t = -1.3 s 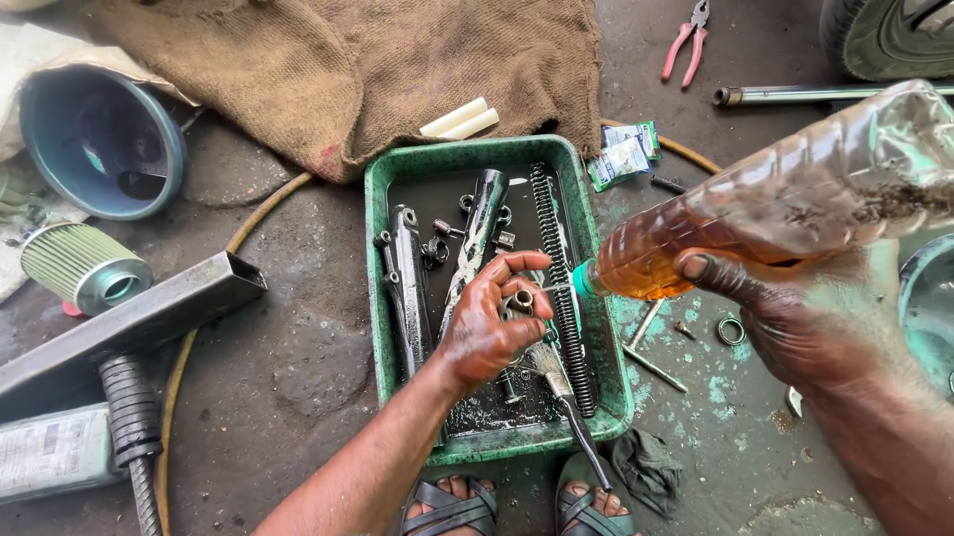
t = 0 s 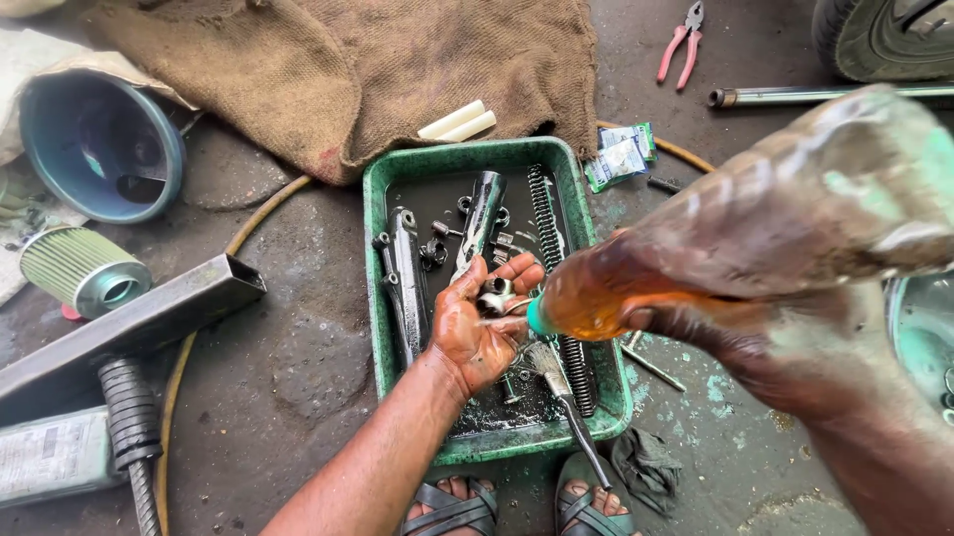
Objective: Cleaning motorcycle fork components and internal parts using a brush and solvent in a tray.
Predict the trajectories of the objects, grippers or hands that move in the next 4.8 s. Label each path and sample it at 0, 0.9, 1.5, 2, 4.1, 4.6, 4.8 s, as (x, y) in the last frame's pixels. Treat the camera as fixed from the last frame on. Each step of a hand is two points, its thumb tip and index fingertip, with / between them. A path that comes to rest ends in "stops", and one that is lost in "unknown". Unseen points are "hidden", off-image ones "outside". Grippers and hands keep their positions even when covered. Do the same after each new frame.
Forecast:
plastic solvent bottle with teal cap: (745, 231) (717, 262) (701, 301) (655, 312) (651, 293) stops
small metal bushing: (493, 295) (513, 332) hidden hidden (435, 94) (443, 70) (443, 70)
left hand: (474, 253)/(524, 258) (524, 356)/(517, 351) (527, 373)/(527, 360) (513, 337)/(519, 331) (427, 110)/(427, 115) (424, 152)/(419, 146) (475, 253)/(473, 243)
right hand: (634, 308)/(687, 201) (739, 236)/(711, 240) (701, 298)/(707, 270) (638, 304)/(683, 289) unknown

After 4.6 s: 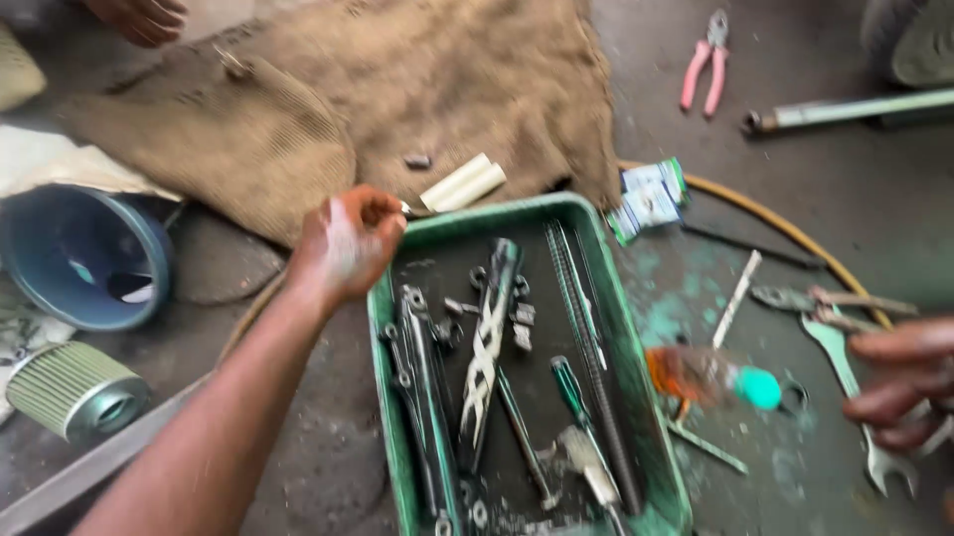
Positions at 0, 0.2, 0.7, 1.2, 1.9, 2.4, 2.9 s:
plastic solvent bottle with teal cap: (704, 375) (704, 375) (704, 375) (674, 377) (834, 295) (840, 362) (825, 391)
thin metal damper rod: (520, 432) (520, 432) (502, 378) (520, 375) (558, 344) (552, 338) (535, 309)
left hand: (404, 220)/(399, 212) (470, 352)/(469, 335) (542, 510)/(518, 455) (512, 466)/(507, 457) (535, 415)/(582, 431) (525, 395)/(562, 431) (544, 413)/(558, 407)
right hand: (939, 432)/(866, 350) outside/(910, 353) (754, 429)/(755, 329) (713, 415)/(727, 401) (794, 408)/(756, 314) outside/(722, 402) outside/(708, 440)

